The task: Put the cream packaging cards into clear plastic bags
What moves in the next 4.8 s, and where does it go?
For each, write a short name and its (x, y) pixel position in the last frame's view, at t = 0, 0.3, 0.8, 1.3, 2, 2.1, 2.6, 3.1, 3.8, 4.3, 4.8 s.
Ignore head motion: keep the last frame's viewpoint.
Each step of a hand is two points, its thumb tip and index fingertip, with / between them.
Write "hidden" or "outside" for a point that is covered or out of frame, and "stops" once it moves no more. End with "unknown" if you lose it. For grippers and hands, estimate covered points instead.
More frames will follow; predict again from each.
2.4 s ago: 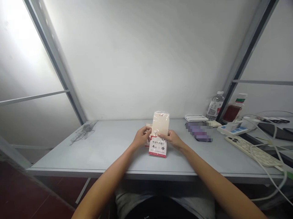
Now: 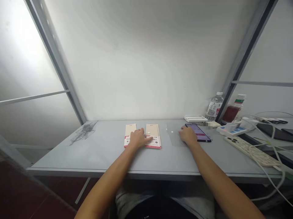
cream packaging card with red edge: (153, 136) (152, 134) (159, 134) (158, 137) (158, 136) (158, 136) (157, 130) (158, 130) (154, 133) (143, 132) (134, 132)
clear plastic bag: (153, 136) (152, 134) (159, 134) (158, 137) (158, 136) (159, 136) (157, 129) (158, 129) (157, 132) (158, 132) (176, 133)
left hand: (150, 137)/(144, 135) (147, 136)/(145, 140) (154, 135)/(155, 133) (152, 140)/(153, 141) (152, 136)/(152, 137) (152, 134)/(152, 134) (149, 130)/(147, 126) (150, 128)/(152, 131) (151, 131)/(149, 135) unknown
right hand: (180, 131)/(182, 129) (170, 126)/(169, 130) (158, 136)/(156, 138) (160, 142)/(159, 143) (159, 140)/(157, 142) (159, 139)/(157, 140) (160, 132)/(157, 130) (160, 132)/(158, 130) (160, 130)/(160, 139) (161, 130)/(161, 139) (178, 129)/(178, 133)

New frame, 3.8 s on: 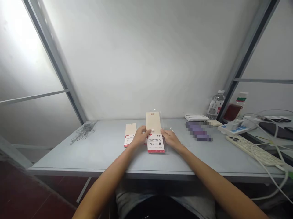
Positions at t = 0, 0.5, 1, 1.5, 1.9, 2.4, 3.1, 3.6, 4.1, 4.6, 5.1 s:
cream packaging card with red edge: (154, 132) (143, 132) (134, 132) (131, 134) stops
cream packaging card with red edge: (152, 136) (152, 136) (152, 136) (152, 136) (152, 136) (153, 134) (157, 125) (157, 131) (156, 131) (157, 132) (158, 133)
clear plastic bag: (157, 131) (158, 131) (176, 132) stops
clear plastic bag: (152, 136) (152, 136) (152, 136) (152, 136) (152, 136) (153, 134) (157, 125) (157, 131) (156, 131) (157, 132) (158, 133)
right hand: (161, 129)/(161, 138) (161, 129)/(161, 138) (178, 128)/(179, 132) (180, 127)/(182, 126) (164, 130)/(164, 133) (160, 135)/(159, 139) (164, 128)/(163, 136) (161, 136)/(160, 139) (161, 135)/(159, 139) (161, 137)/(158, 140) (161, 140)/(158, 140)

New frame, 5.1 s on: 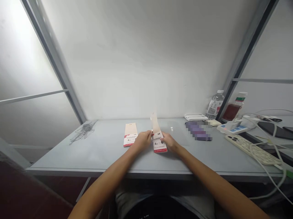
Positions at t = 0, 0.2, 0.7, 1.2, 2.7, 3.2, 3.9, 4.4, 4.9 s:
left hand: (152, 133)/(153, 139) (153, 134)/(155, 139) (154, 133)/(155, 139) (152, 134)/(153, 137) (149, 127)/(151, 129) stops
right hand: (161, 139)/(157, 140) (161, 140)/(157, 141) (160, 139)/(157, 142) (160, 140)/(156, 141) (161, 130)/(158, 130) stops

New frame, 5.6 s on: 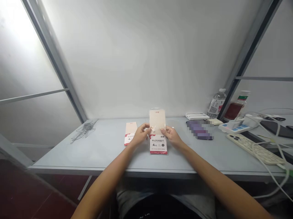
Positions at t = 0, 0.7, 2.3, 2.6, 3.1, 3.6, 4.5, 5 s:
cream packaging card with red edge: (158, 131) (154, 131) (134, 130) (133, 132) (133, 133) (133, 132) (132, 131) (143, 127)
clear plastic bag: (158, 131) (160, 131) (177, 131) (178, 132) (177, 133) (177, 133) (177, 131) (174, 131)
left hand: (152, 128)/(153, 129) (151, 128)/(148, 134) (131, 126)/(129, 130) (129, 124)/(126, 125) (142, 126)/(141, 131) (137, 130)/(127, 131) (133, 132)/(125, 129) (144, 126)/(145, 125)
right hand: (162, 129)/(158, 129) (160, 129)/(160, 132) (175, 125)/(179, 131) (177, 125)/(182, 128) (167, 127)/(166, 133) (174, 128)/(181, 129) (176, 126)/(179, 129) (174, 125)/(175, 126)

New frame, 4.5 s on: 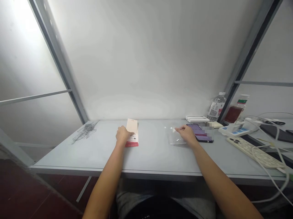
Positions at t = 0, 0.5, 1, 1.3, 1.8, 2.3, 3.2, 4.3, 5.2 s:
cream packaging card with red edge: (132, 133) (143, 128) (151, 134) (150, 132) (150, 131) (150, 130) (150, 129) (156, 132) (159, 136)
clear plastic bag: (176, 133) (173, 133) (169, 128) (168, 129) (164, 131) (164, 133) (163, 134) (161, 135) (159, 136)
left hand: (134, 133)/(126, 130) (144, 128)/(146, 126) (151, 134)/(152, 129) (150, 131)/(149, 126) (150, 130)/(149, 125) (148, 129)/(146, 122) (148, 128)/(146, 121) (152, 130)/(152, 122) (154, 137)/(151, 138)
right hand: (176, 129)/(179, 131) (174, 127)/(175, 128) (170, 126)/(167, 119) (171, 125)/(165, 120) (166, 128)/(160, 125) (165, 129)/(158, 128) (164, 128)/(155, 133) (159, 133)/(154, 138) (158, 134)/(155, 137)

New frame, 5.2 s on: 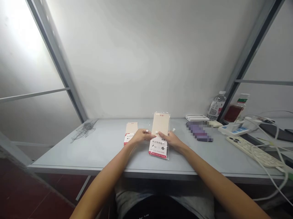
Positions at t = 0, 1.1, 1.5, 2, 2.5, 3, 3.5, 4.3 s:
left hand: (154, 136)/(152, 137) (147, 124)/(153, 131) (147, 124)/(153, 131) (154, 132)/(156, 136) (154, 133)/(153, 138) (153, 132)/(153, 137) (154, 132)/(150, 138) (152, 129)/(150, 134)

